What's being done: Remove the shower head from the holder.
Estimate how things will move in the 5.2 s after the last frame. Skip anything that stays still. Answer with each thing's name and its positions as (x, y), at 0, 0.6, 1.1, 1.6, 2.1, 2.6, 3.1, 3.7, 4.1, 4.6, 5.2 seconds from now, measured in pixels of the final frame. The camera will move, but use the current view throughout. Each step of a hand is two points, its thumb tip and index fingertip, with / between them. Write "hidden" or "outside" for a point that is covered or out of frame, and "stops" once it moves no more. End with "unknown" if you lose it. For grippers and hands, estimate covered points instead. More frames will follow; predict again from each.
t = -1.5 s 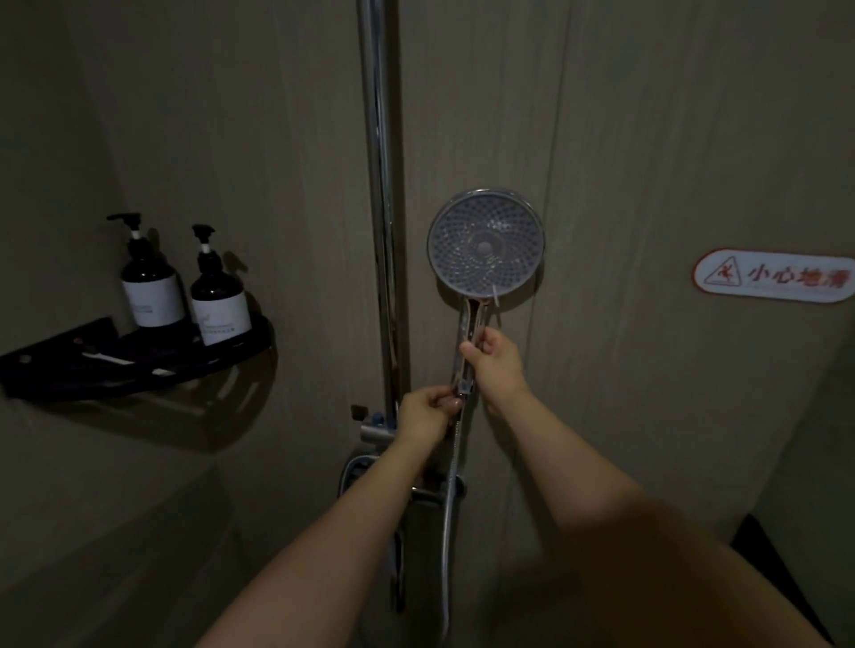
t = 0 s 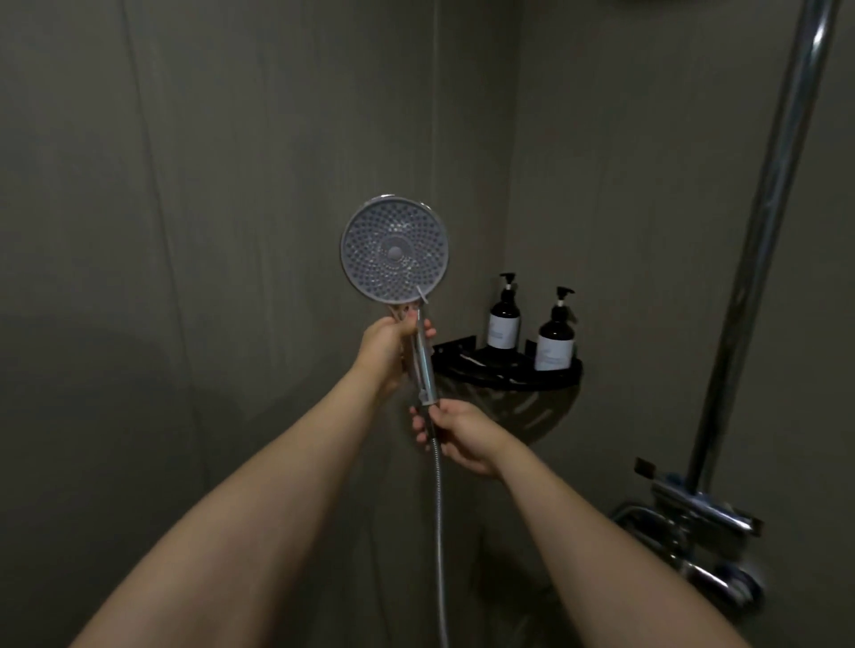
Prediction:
round chrome shower head: (395, 257) (375, 252) (373, 258) (384, 257) stops
metal shower hose: (440, 528) (462, 535) (476, 533) (467, 526) (484, 527) (476, 527) (479, 529) (475, 533) stops
left hand: (416, 313)/(424, 316) (398, 306)/(403, 314) (408, 307)/(416, 316) (417, 308)/(422, 316) stops
right hand: (428, 409)/(415, 414) (412, 401)/(408, 406) (433, 407)/(441, 402) (447, 388)/(434, 394) (451, 390)/(438, 400) (452, 395)/(441, 397) (454, 395)/(441, 399) (444, 400)/(446, 399) (439, 403)/(438, 400) (454, 390)/(440, 395) (440, 405)/(443, 403)

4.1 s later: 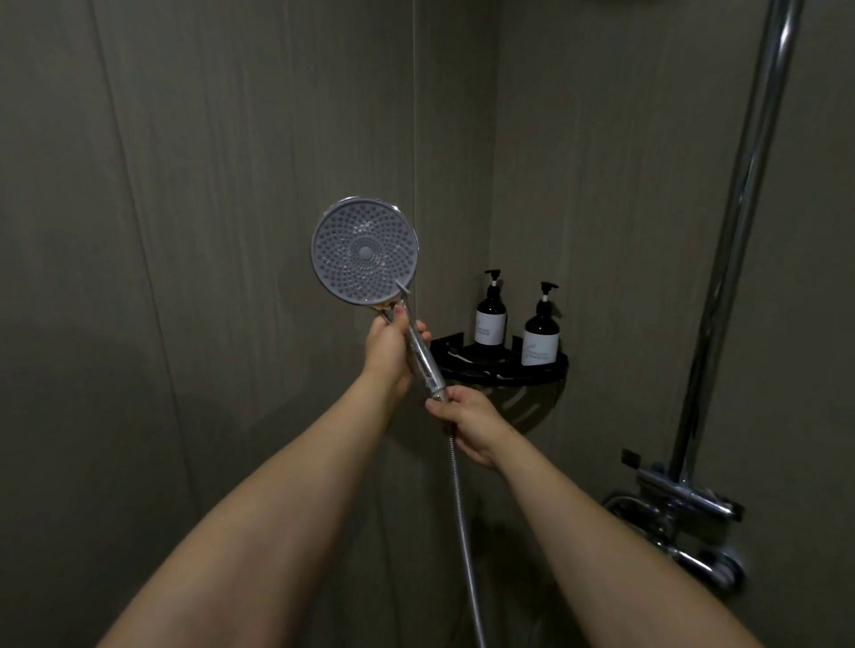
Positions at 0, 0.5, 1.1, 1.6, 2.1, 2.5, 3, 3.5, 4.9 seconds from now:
round chrome shower head: (367, 258) (369, 258) (366, 257) (368, 258) (365, 259) (361, 254) (369, 264) (384, 276) (427, 309)
metal shower hose: (462, 526) (462, 530) (465, 531) (460, 532) (462, 535) (460, 535) (482, 550) (503, 556) (548, 563)
left hand: (402, 309)/(407, 315) (403, 309)/(408, 317) (402, 309)/(407, 316) (401, 311)/(406, 317) (402, 311)/(407, 315) (399, 307)/(404, 312) (401, 315)/(406, 321) (411, 326)/(416, 336) (444, 353)/(443, 350)
right hand: (425, 400)/(424, 397) (440, 387)/(425, 392) (427, 403)/(429, 400) (432, 393)/(421, 396) (436, 401)/(426, 400) (436, 407)/(427, 402) (442, 428)/(443, 426) (447, 441)/(445, 434) (477, 418)/(495, 427)

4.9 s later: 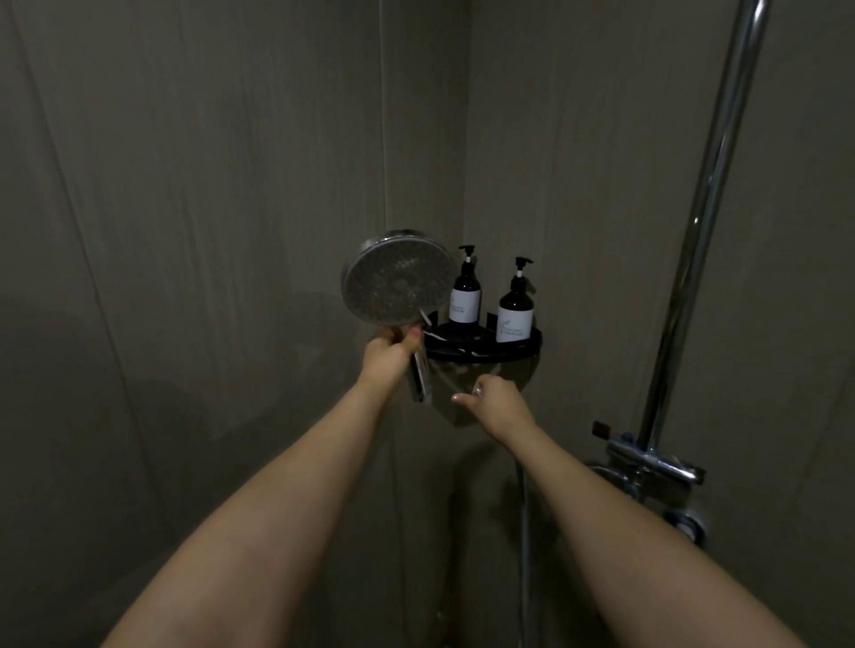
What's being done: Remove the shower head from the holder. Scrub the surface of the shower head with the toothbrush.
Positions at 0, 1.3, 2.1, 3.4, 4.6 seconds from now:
round chrome shower head: (399, 285) (531, 313) (564, 336) (555, 334) (414, 300)
metal shower hose: (524, 534) (621, 573) (726, 638) (705, 609) (554, 490)
left hand: (418, 330)/(417, 328) (546, 360)/(554, 361) (574, 383)/(582, 386) (565, 380)/(571, 384) (431, 342)/(439, 344)
right hand: (452, 395)/(471, 404) (617, 457)/(614, 443) (701, 455)/(703, 440) (677, 464)/(682, 478) (542, 421)/(551, 429)

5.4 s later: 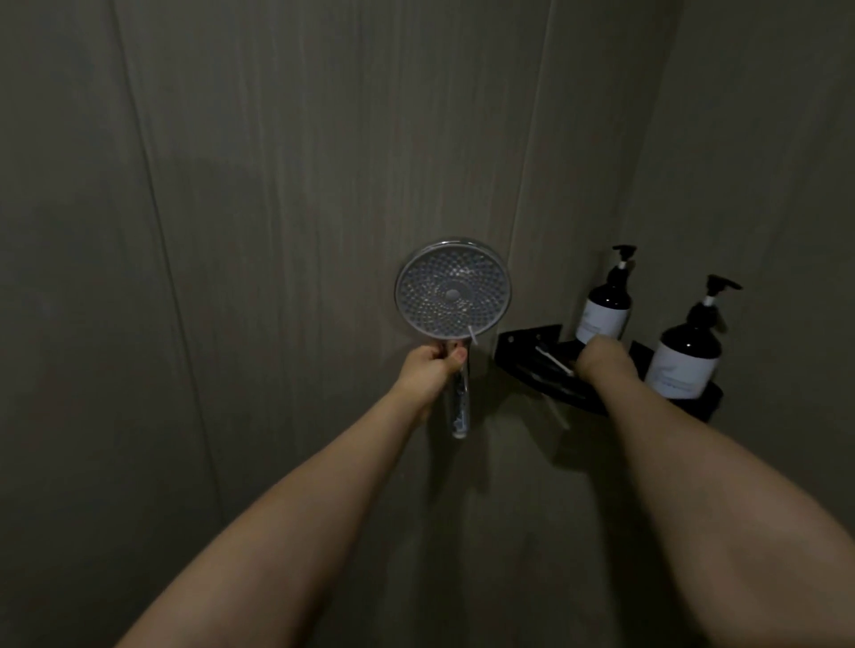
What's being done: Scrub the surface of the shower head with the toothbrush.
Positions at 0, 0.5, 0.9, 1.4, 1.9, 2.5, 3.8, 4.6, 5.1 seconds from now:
round chrome shower head: (453, 297) (469, 297) (491, 275) (643, 267) (717, 270) (671, 238) (630, 228) (636, 235) (618, 229)
white toothbrush: (570, 371) (578, 331) (635, 278) (732, 261) (762, 260) (780, 241) (693, 288) (782, 206) (697, 287)
left hand: (462, 352)/(467, 355) (478, 351)/(483, 357) (502, 335)/(510, 342) (624, 347)/(626, 364) (670, 354)/(680, 382) (641, 329)/(642, 352) (613, 323)/(621, 340) (612, 330)/(612, 352) (604, 323)/(605, 344)
right hand: (574, 373)/(580, 379) (592, 344)/(590, 338) (643, 286)/(627, 297) (726, 253)/(768, 323) (763, 223)/(776, 266) (784, 219)/(790, 261) (715, 266)/(715, 289) (773, 199)/(770, 247) (736, 267)/(726, 299)

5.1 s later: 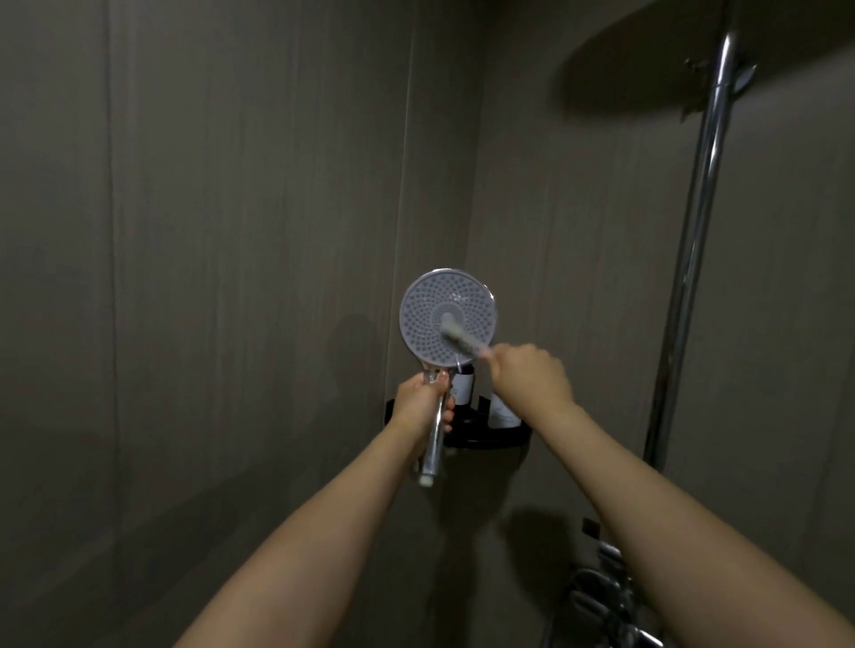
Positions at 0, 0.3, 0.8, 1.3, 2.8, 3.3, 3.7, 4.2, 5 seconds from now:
round chrome shower head: (448, 325) (439, 317) (459, 320) (459, 330) (446, 343) (442, 340) (436, 341) (432, 344) (453, 351)
white toothbrush: (485, 351) (509, 346) (484, 356) (479, 323) (495, 330) (481, 361) (495, 374) (476, 386) (469, 356)
left hand: (448, 376)/(450, 387) (445, 370)/(448, 381) (455, 372)/(458, 384) (450, 380)/(450, 394) (439, 392)/(440, 406) (437, 393)/(439, 405) (433, 393)/(436, 402) (429, 395)/(433, 406) (442, 399)/(444, 413)
right hand: (497, 341)/(500, 357) (506, 346)/(517, 362) (490, 345)/(501, 358) (474, 314)/(488, 331) (488, 335)/(494, 351) (483, 353)/(492, 373) (494, 372)/(506, 389) (469, 382)/(486, 394) (464, 348)/(483, 362)

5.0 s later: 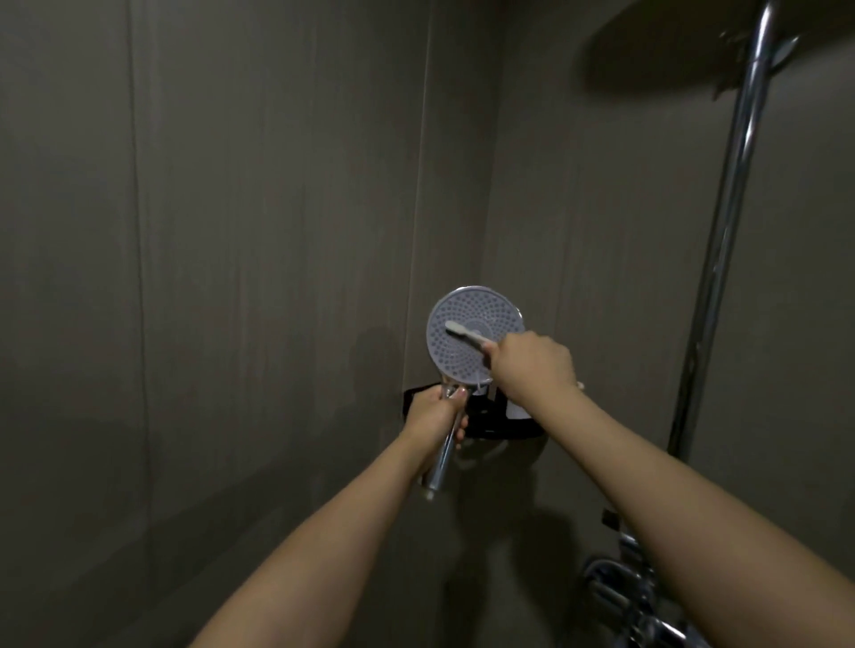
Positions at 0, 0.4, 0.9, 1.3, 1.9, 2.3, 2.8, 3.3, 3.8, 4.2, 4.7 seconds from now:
round chrome shower head: (474, 341) (469, 351) (468, 339) (468, 333) (471, 350) (474, 399) (513, 505) (528, 543) (549, 559) (552, 545) (554, 546)
white toothbrush: (490, 346) (477, 366) (510, 383) (525, 373) (558, 365) (538, 436) (566, 549) (652, 592) (638, 592) (633, 588) (647, 587)
left hand: (463, 389)/(465, 404) (458, 403)/(461, 418) (459, 391)/(461, 404) (464, 384)/(464, 398) (467, 402)/(470, 414) (469, 450)/(472, 463) (511, 560)/(517, 573) (530, 597)/(537, 610) (550, 614)/(555, 629) (552, 599)/(556, 613) (555, 599)/(560, 610)
right hand: (486, 338)/(504, 352) (480, 358)/(491, 368) (504, 377)/(522, 388) (520, 368)/(536, 376) (551, 365)/(568, 378) (535, 433)/(551, 446) (564, 542)/(576, 561) (629, 585)/(642, 608) (628, 586)/(636, 617) (632, 589)/(636, 616) (641, 581)/(642, 610)

